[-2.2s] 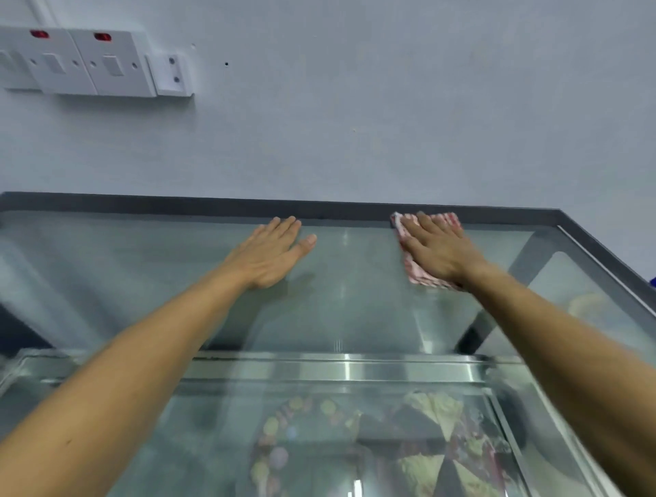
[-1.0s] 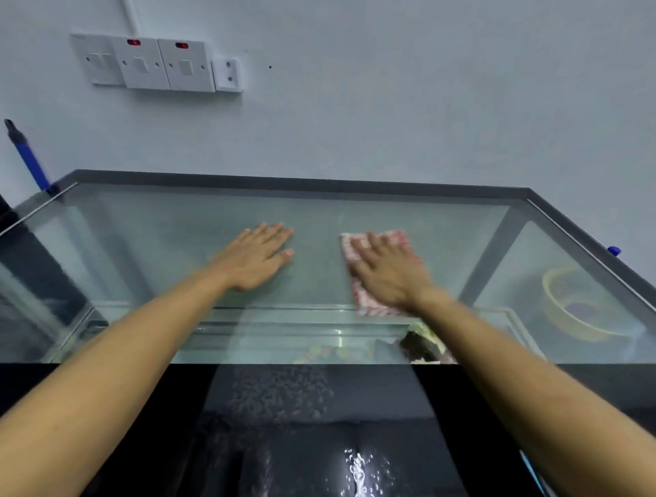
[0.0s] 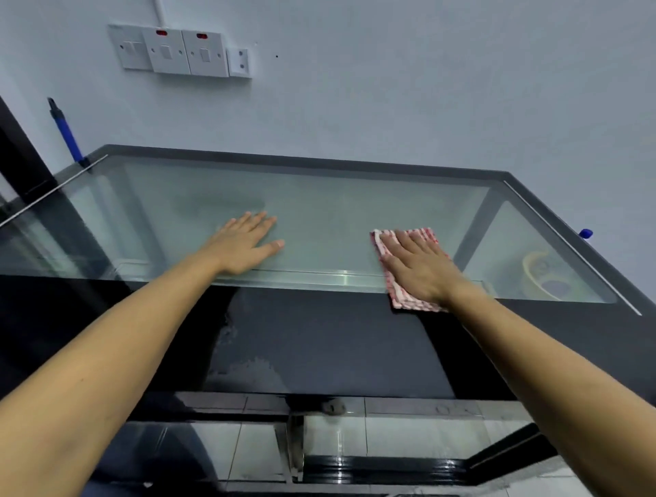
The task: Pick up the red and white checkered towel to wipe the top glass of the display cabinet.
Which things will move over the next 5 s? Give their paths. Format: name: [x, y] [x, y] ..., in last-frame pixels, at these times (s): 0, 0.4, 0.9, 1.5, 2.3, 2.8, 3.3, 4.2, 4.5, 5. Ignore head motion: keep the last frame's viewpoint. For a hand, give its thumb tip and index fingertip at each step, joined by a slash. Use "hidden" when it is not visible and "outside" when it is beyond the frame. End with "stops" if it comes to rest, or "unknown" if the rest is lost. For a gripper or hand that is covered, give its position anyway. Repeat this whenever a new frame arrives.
red and white checkered towel: [415, 268] [403, 316] [323, 347] [332, 337] [352, 234] [372, 220] [408, 220] [316, 194] [402, 205] [304, 184]
left hand: [282, 243]/[272, 215] [277, 244]/[269, 217] [263, 235]/[271, 218] [258, 231]/[270, 215] [267, 214]/[275, 199] [271, 200]/[276, 187] [272, 204]/[273, 186] [269, 182]/[270, 170] [273, 183]/[270, 172] [273, 186]/[271, 172]
right hand: [391, 251]/[387, 229] [372, 303]/[358, 270] [297, 346]/[277, 307] [305, 330]/[292, 293] [329, 216]/[331, 201] [349, 206]/[350, 191] [385, 207]/[383, 195] [296, 182]/[299, 170] [382, 193]/[376, 184] [285, 173]/[286, 163]

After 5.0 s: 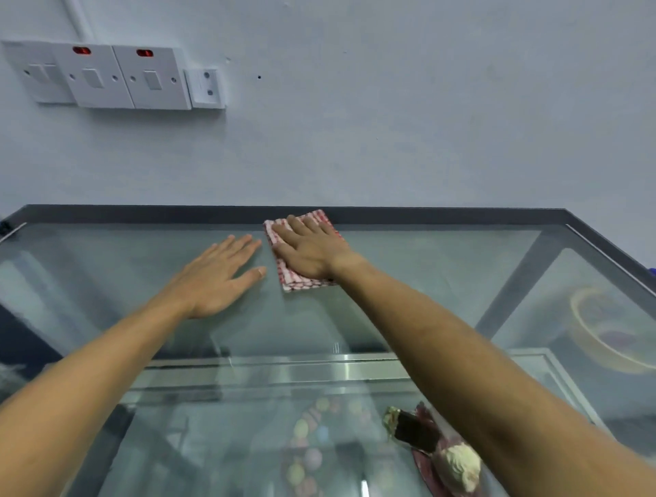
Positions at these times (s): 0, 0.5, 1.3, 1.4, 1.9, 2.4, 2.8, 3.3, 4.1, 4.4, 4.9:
red and white checkered towel: [305, 251] [478, 239] [426, 259] [339, 323] [371, 303] [354, 295] [268, 436] [324, 236] [269, 246] [316, 293] [252, 424]
left hand: [261, 270]/[258, 237] [263, 271]/[260, 239] [265, 270]/[259, 238] [264, 271]/[259, 239] [256, 264]/[255, 238] [190, 269]/[202, 242] [190, 265]/[200, 242] [194, 267]/[203, 241] [191, 258]/[196, 236] [186, 259]/[197, 237] [195, 263]/[198, 238]
right hand: [278, 242]/[277, 222] [450, 219]/[451, 212] [407, 235]/[403, 220] [320, 304]/[307, 276] [341, 284]/[341, 253] [322, 281]/[320, 253] [236, 433]/[206, 382] [297, 219]/[307, 207] [243, 235]/[249, 215] [287, 283]/[283, 255] [218, 421]/[189, 371]

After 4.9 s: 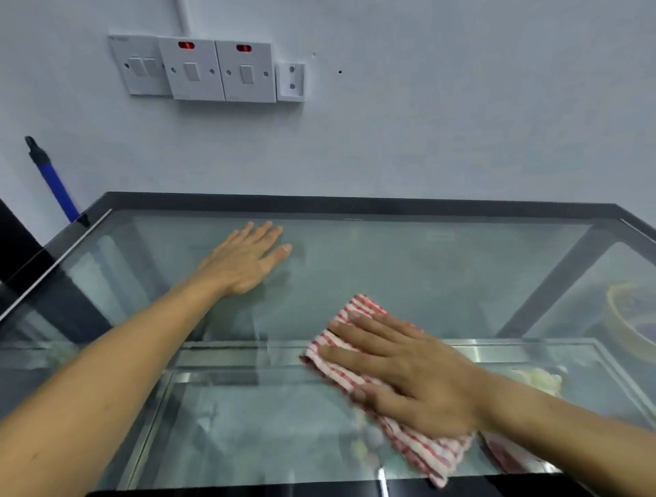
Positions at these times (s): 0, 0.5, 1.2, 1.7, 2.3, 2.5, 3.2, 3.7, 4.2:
red and white checkered towel: [393, 387] [330, 342] outside outside outside outside [426, 406] outside outside
left hand: [285, 248]/[278, 226] [286, 270]/[275, 239] [271, 288]/[270, 257] [268, 309]/[264, 271] [253, 366]/[244, 316] [250, 375]/[241, 322] [173, 374]/[187, 325] [174, 362]/[190, 317] [165, 354]/[185, 311]
right hand: [359, 384]/[325, 341] [303, 333]/[286, 295] outside/[253, 439] [230, 490]/[224, 405] outside outside/[393, 437] [390, 379]/[374, 333] [335, 486]/[316, 410] outside

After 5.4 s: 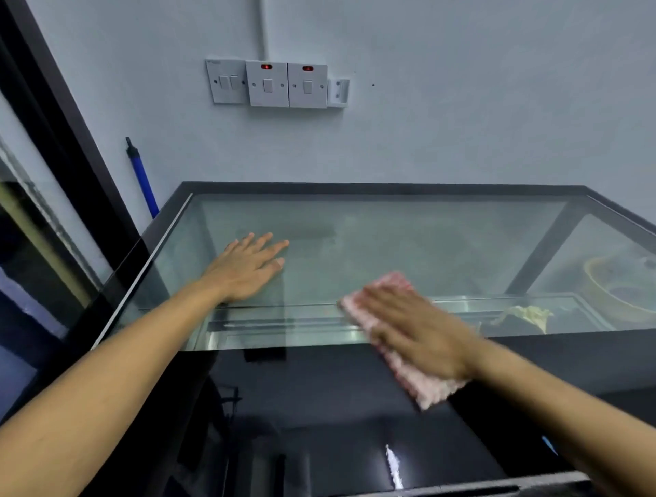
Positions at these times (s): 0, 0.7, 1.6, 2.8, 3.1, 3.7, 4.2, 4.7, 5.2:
red and white checkered towel: [406, 338] [433, 254] [319, 294] [325, 218] [388, 217] [370, 211] [271, 226] [288, 202] [312, 200]
left hand: [280, 259]/[285, 239] [271, 239]/[274, 222] [269, 225]/[271, 209] [264, 224]/[264, 206] [265, 221]/[261, 205] [266, 222]/[258, 203] [224, 216]/[220, 201] [214, 215]/[214, 199] [200, 215]/[207, 198]
right hand: [378, 326]/[360, 291] [411, 237]/[407, 224] [298, 288]/[279, 262] [307, 208]/[305, 196] [369, 206]/[363, 194] [355, 196]/[351, 186] [251, 216]/[250, 201] [268, 191]/[272, 180] [290, 188]/[298, 180]

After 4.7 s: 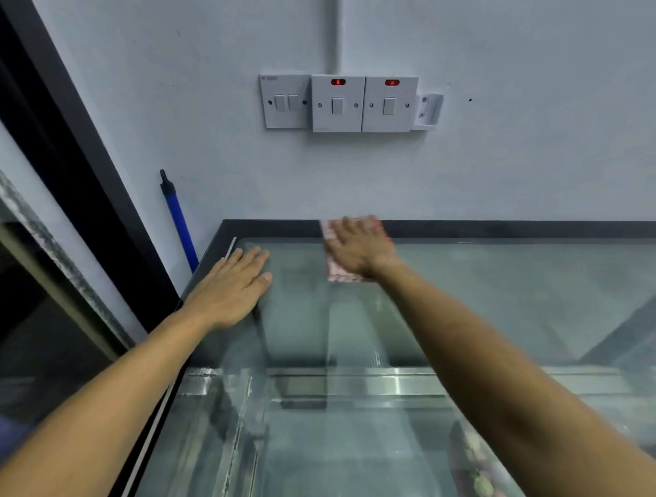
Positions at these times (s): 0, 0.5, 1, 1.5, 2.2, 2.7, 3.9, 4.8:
red and white checkered towel: [354, 248] [383, 245] [359, 284] outside [420, 421] outside outside [313, 451]
left hand: [266, 271]/[264, 247] [248, 269]/[255, 245] [249, 265]/[252, 245] [251, 280]/[249, 253] [246, 308]/[244, 272] [237, 323]/[241, 286] [225, 376]/[232, 324] [220, 370]/[232, 326]
right hand: [330, 236]/[332, 219] [357, 231]/[361, 217] [331, 274]/[325, 247] outside/[221, 461] [383, 389]/[360, 346] outside outside [264, 437]/[275, 373]

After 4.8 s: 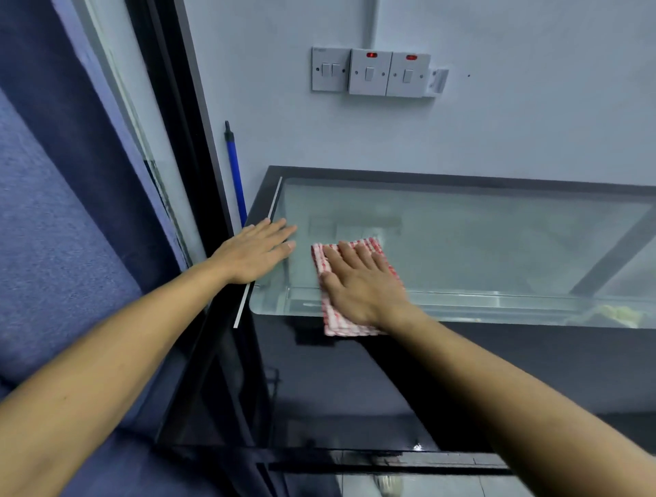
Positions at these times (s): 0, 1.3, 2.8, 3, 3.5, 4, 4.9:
red and white checkered towel: [355, 287] [311, 160] [323, 188] [298, 194] [316, 209] [379, 208] [273, 215]
left hand: [291, 243]/[293, 224] [282, 154]/[278, 140] [342, 178]/[341, 167] [315, 184]/[315, 174] [333, 204]/[338, 190] [396, 205]/[404, 191] [294, 203]/[286, 188]
right hand: [327, 272]/[328, 245] [340, 148]/[331, 146] [365, 218]/[364, 201] [365, 217]/[365, 201] [388, 214]/[383, 202] [432, 216]/[428, 203] [430, 217]/[429, 205]

